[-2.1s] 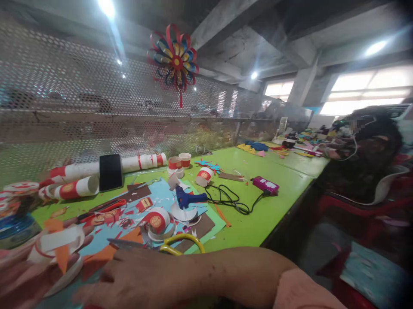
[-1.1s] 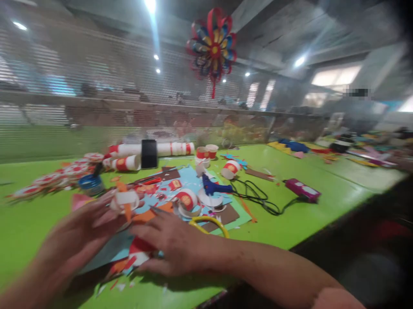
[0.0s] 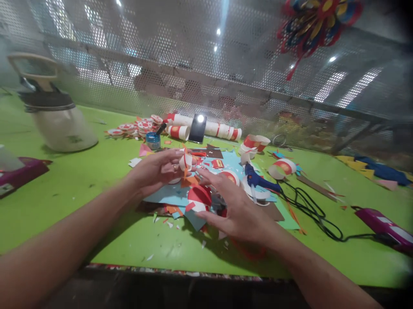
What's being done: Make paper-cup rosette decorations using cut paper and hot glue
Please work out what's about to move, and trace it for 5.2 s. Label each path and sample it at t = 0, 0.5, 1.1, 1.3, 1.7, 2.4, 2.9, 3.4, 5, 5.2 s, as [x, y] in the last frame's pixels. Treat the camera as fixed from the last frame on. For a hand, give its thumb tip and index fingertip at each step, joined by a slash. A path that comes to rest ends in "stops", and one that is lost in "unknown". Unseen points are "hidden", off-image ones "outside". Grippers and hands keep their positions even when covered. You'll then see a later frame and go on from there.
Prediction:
white paper-cup base with orange strips: [185, 161] [185, 163] [188, 169] [188, 168] [188, 168] [192, 170] [190, 174] [192, 181] [123, 181] [130, 183]
red and white paper cutout: [199, 198] [218, 183] [200, 211] [199, 212] [203, 202] [213, 193] [219, 185] [228, 175] [189, 230] [190, 230]
left hand: [184, 156]/[188, 154] [184, 155]/[187, 157] [187, 161]/[191, 160] [187, 160]/[190, 160] [187, 159]/[191, 157] [187, 165]/[193, 161] [189, 158]/[198, 164] [203, 184]/[202, 182] [133, 185]/[132, 177] [137, 182]/[138, 177]
right hand: [199, 215]/[197, 171] [221, 194]/[222, 153] [201, 224]/[192, 184] [200, 226]/[191, 186] [204, 216]/[197, 179] [213, 205]/[210, 163] [220, 199]/[219, 158] [229, 185]/[230, 150] [191, 245]/[181, 202] [193, 244]/[182, 202]

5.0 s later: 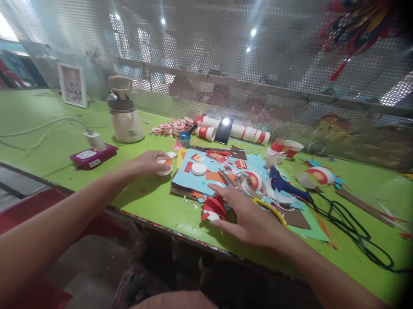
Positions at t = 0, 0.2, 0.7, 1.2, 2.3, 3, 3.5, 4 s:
red and white paper cutout: [213, 209] [214, 210] [215, 197] [233, 181] [235, 175] [230, 174] [231, 175] [229, 169]
blue hot glue gun: [285, 185] [285, 185] [285, 185] [285, 185] [284, 183] [277, 184] [275, 183] [290, 172]
left hand: [171, 170]/[170, 164] [173, 169]/[173, 165] [191, 161]/[192, 165] [229, 172]/[243, 171] [233, 175]/[226, 176] [230, 172]/[217, 173] [233, 175]/[220, 177] [230, 168]/[218, 169]
right hand: [214, 222]/[208, 187] [215, 221]/[209, 187] [217, 211]/[215, 176] [233, 195]/[237, 159] [280, 174]/[276, 169] [290, 189]/[286, 186] [286, 189]/[283, 184] [295, 178]/[292, 169]

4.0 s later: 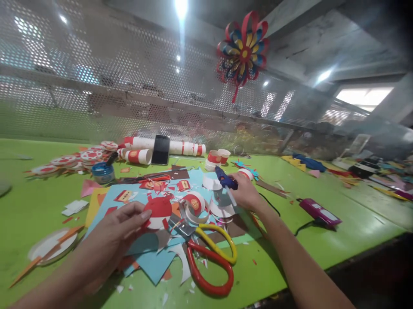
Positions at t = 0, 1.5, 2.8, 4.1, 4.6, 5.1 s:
red and white paper cutout: [159, 211] [151, 204] [153, 207] [153, 208] stops
blue hot glue gun: [226, 179] [214, 211] [212, 213] [215, 214] stops
left hand: [158, 212]/[145, 216] [147, 206]/[140, 218] [149, 209]/[144, 219] stops
right hand: [228, 188]/[225, 180] [204, 224]/[196, 218] [201, 227]/[194, 225] [205, 230]/[198, 225] [200, 232]/[194, 226] [200, 231]/[194, 230]

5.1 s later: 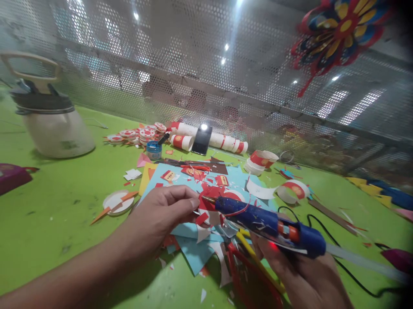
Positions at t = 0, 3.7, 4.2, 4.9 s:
blue hot glue gun: [268, 225] [276, 238] [277, 237] [279, 234]
left hand: [204, 201]/[202, 207] [203, 201]/[199, 216] [204, 200]/[201, 208] [201, 202]/[197, 201]
right hand: [261, 244]/[247, 238] [273, 258]/[263, 239] unknown

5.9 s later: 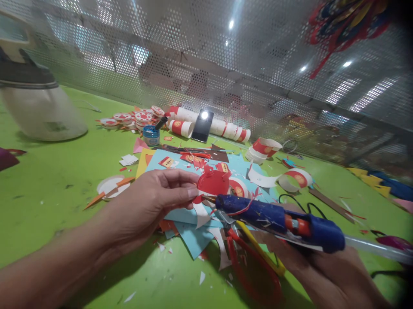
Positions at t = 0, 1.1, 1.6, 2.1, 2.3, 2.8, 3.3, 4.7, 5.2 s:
white paper-cup base with orange strips: [112, 186] [112, 186] [112, 186] [112, 186] [112, 186] [112, 186] [112, 186] [107, 189] [104, 182]
red and white paper cutout: [213, 184] [211, 192] [209, 190] [204, 182] [205, 177] [189, 152] [108, 119] outside outside
blue hot glue gun: [277, 220] [278, 224] [279, 226] [291, 206] [277, 183] [258, 179] [259, 196] stops
left hand: [207, 193]/[201, 186] [203, 198]/[199, 191] [203, 194]/[199, 182] [197, 186]/[193, 172] [195, 185]/[191, 169] [177, 163]/[173, 150] [90, 141]/[79, 119] outside outside
right hand: [271, 236]/[259, 218] [272, 241]/[256, 214] [271, 249]/[259, 215] [282, 221]/[272, 211] [275, 194]/[274, 180] [257, 188]/[259, 182] [259, 185]/[249, 177] [110, 195]/[110, 199] [101, 193]/[101, 200]

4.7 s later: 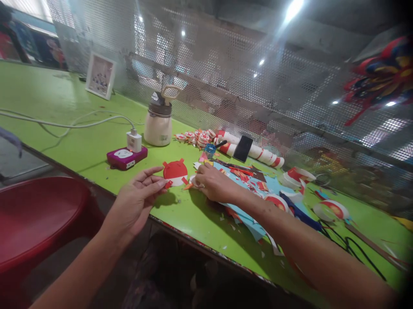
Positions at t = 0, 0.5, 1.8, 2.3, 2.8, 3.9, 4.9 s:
white paper-cup base with orange strips: [194, 182] [197, 177] [237, 233] [239, 238] [246, 224] [258, 208] [244, 198]
red and white paper cutout: [175, 173] [174, 174] [239, 192] [241, 182] [248, 180] [239, 197] [244, 203]
left hand: [168, 182]/[163, 169] [168, 183]/[162, 169] [231, 201]/[227, 186] [242, 195]/[228, 181] [244, 192]/[233, 180] [240, 208]/[222, 190] [251, 214]/[229, 192]
right hand: [200, 186]/[199, 188] [200, 183]/[201, 187] [276, 237]/[269, 239] [246, 263]/[251, 226] [263, 233]/[258, 217] [270, 218]/[264, 224] [265, 226]/[253, 225]

